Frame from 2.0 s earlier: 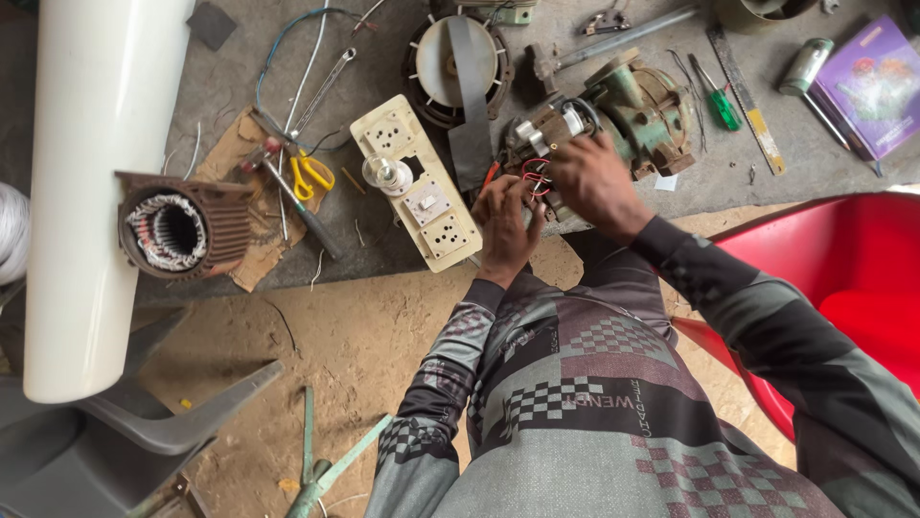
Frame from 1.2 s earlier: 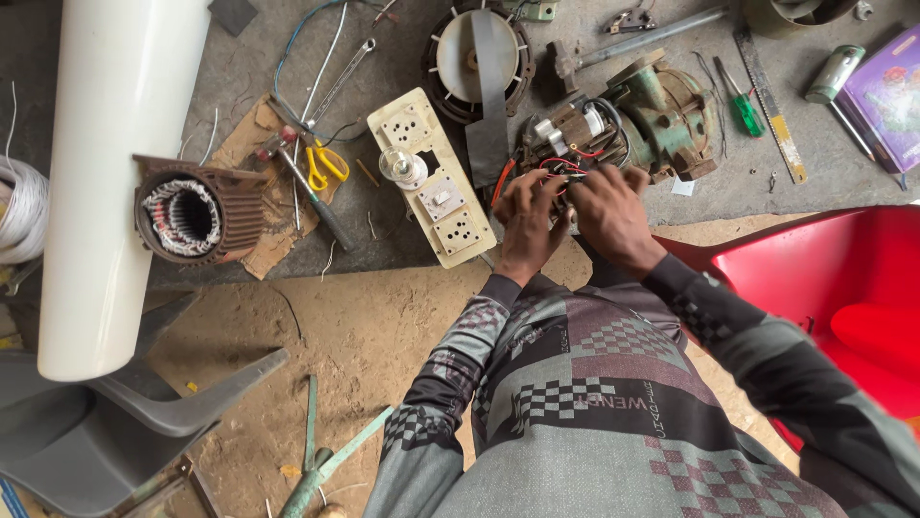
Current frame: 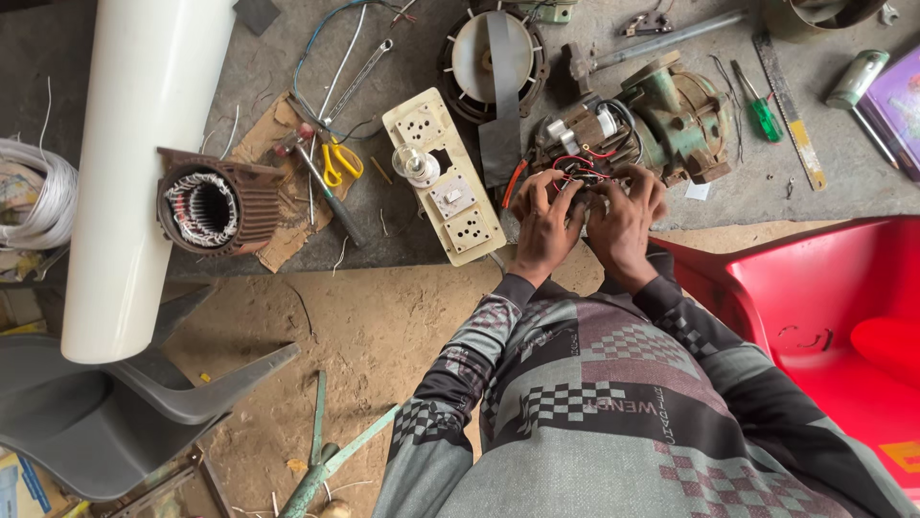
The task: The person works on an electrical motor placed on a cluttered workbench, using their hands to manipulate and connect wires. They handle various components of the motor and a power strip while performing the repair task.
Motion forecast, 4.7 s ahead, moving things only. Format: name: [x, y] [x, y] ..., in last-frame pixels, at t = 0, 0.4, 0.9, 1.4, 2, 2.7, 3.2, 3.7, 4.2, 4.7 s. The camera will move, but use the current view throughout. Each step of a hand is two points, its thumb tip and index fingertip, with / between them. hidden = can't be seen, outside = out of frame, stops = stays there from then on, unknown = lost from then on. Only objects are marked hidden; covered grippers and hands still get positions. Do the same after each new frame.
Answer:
red, black and white motor wires: [578, 170] [591, 171] [607, 169] [595, 172] [599, 169] [580, 174] [577, 170] [576, 170] [571, 170] [575, 163]
left hand: [581, 209]/[577, 183] [601, 202]/[585, 184] [586, 182]/[591, 179] [603, 202]/[588, 190] [598, 189]/[593, 180] [551, 206]/[546, 205] [543, 173]/[534, 170] [563, 187]/[562, 178] [558, 178]/[557, 172] [548, 178]/[562, 178]
right hand: [595, 194]/[597, 189] [622, 214]/[611, 196] [620, 228]/[619, 211] [619, 236]/[616, 224] [608, 248]/[604, 237] [600, 228]/[599, 213] [600, 198]/[597, 180] [590, 184]/[589, 165] [586, 186]/[583, 174] [579, 183]/[574, 171]

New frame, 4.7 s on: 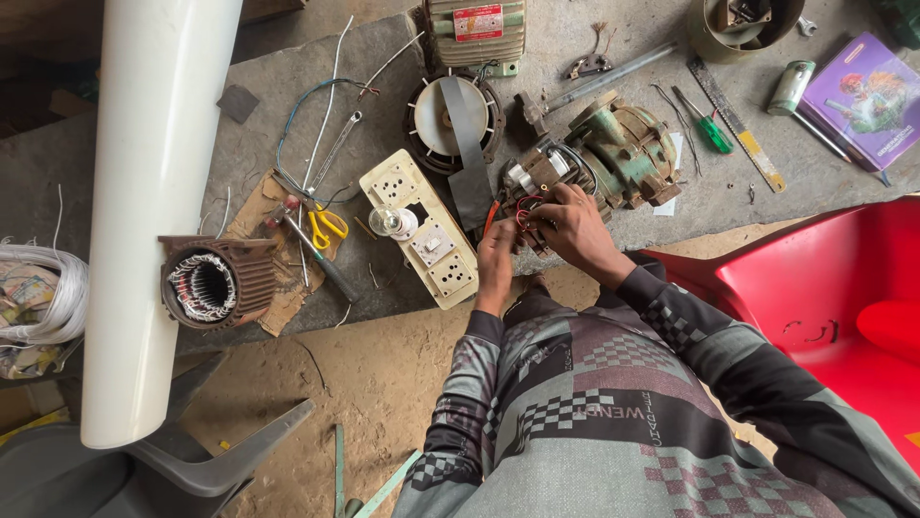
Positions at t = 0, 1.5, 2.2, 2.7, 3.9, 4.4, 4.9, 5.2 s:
red, black and white motor wires: [529, 207] [528, 210] [522, 214] [548, 208] [543, 203] stops
left hand: [508, 223]/[522, 221] [514, 217]/[512, 209] [514, 217]/[510, 209] [536, 224]/[532, 211] [535, 222]/[537, 214] [532, 224]/[531, 211] [539, 221]/[541, 211] [543, 216]/[539, 210]
right hand: [534, 226]/[528, 216] [536, 219]/[533, 204] [534, 223]/[533, 204] [575, 221]/[580, 213] [547, 214]/[545, 209] [543, 221]/[543, 209] [558, 214]/[562, 209] [569, 220]/[571, 212]

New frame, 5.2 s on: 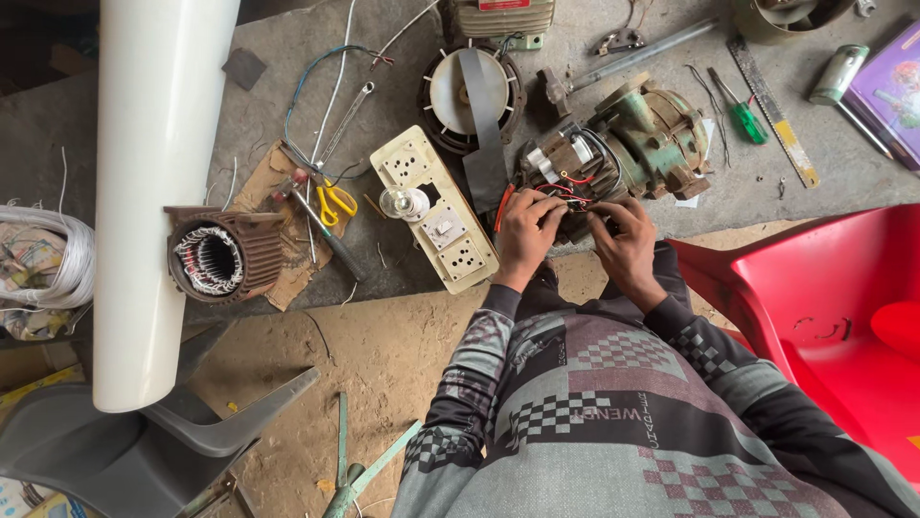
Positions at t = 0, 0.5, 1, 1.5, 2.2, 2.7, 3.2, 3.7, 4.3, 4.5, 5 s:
red, black and white motor wires: [562, 193] [570, 193] [568, 199] [549, 203] [557, 199] [544, 203] [562, 202] [556, 200] [565, 200] stops
left hand: [563, 209]/[560, 202] [571, 208]/[564, 199] [563, 216]/[562, 204] [559, 222]/[541, 193] [559, 222]/[567, 210] [547, 222]/[536, 207] [565, 230]/[558, 214] [573, 223]/[560, 213] [568, 222]/[571, 209] [571, 230]/[568, 214] [566, 233]/[570, 215]
right hand: [591, 215]/[594, 206] [591, 223]/[593, 211] [567, 239]/[574, 226] [561, 209]/[566, 205] [577, 234]/[575, 227] [562, 216]/[567, 220] [589, 204]/[589, 195] [582, 218]/[559, 202] [583, 240]/[575, 218] [587, 236]/[578, 219] [593, 243]/[581, 226]

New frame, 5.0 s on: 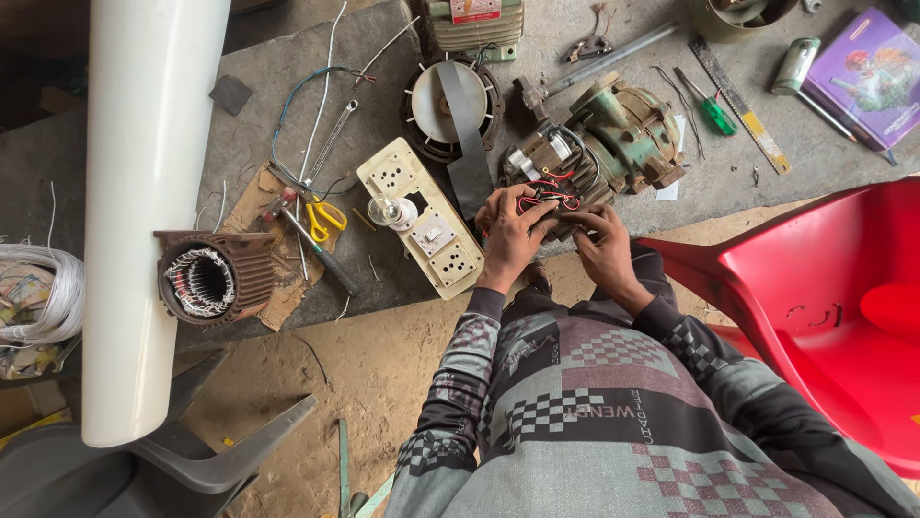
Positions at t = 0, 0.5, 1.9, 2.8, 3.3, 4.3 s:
left hand: [551, 224]/[553, 205] [544, 211]/[554, 200] [547, 214]/[546, 202] [558, 227]/[551, 219] [555, 221]/[548, 210] [574, 206]/[565, 198]
right hand: [578, 232]/[565, 216] [581, 249]/[574, 238] [562, 215]/[564, 204] [564, 224]/[563, 213] [567, 242]/[567, 221] [578, 251]/[576, 235]

